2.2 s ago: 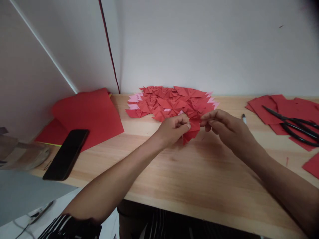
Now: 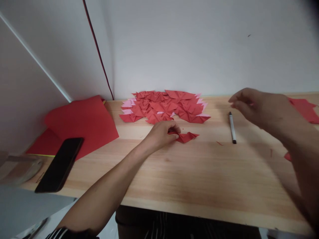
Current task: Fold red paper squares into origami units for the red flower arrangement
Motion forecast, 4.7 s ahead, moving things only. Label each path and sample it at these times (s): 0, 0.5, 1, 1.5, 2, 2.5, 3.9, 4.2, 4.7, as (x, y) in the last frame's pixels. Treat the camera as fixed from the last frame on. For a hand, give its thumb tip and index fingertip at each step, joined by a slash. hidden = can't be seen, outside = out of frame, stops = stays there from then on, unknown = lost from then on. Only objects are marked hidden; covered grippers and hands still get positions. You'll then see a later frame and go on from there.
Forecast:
small red origami unit: (184, 137) (185, 137) (181, 130) (182, 133) stops
white pen with black ends: (232, 127) (241, 136) (219, 127) (216, 132) (214, 134) stops
right hand: (231, 106)/(230, 106) (242, 113)/(256, 118) (198, 116)/(198, 122) (191, 129)/(191, 132) (190, 131)/(191, 134) stops

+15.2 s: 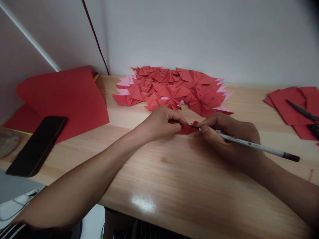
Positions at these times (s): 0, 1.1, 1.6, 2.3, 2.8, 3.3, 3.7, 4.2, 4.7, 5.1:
white pen with black ends: (244, 142) (243, 142) (243, 142) (242, 144) (239, 143) stops

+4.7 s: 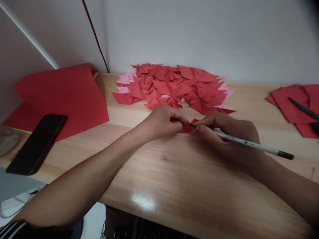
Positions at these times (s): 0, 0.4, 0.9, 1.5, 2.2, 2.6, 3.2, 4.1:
white pen with black ends: (239, 141) (239, 141) (239, 141) (239, 141) (252, 141) (247, 141) (245, 140) (245, 140)
right hand: (201, 128)/(199, 129) (201, 128)/(200, 130) (201, 127)/(199, 128) (200, 127)/(199, 129) (209, 126)/(207, 131) (205, 127)/(204, 130) stops

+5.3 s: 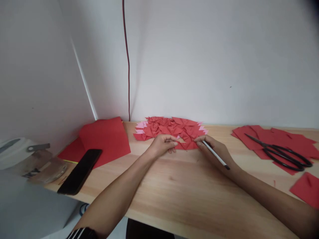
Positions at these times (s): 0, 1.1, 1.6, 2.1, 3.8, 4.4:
small red origami unit: (186, 145) (171, 132) (149, 121) (149, 120) hidden hidden
large curled red paper sheet: (106, 139) (106, 139) (106, 139) (106, 139) (106, 139) (98, 132)
left hand: (179, 144)/(180, 143) (167, 130)/(165, 130) (145, 116)/(145, 116) (144, 115)/(143, 114) (136, 169)/(138, 161) (111, 139)/(113, 138)
right hand: (199, 143)/(196, 143) (203, 140)/(200, 138) (201, 141)/(198, 140) (201, 142)/(198, 140) (217, 135)/(215, 134) (217, 135)/(216, 135)

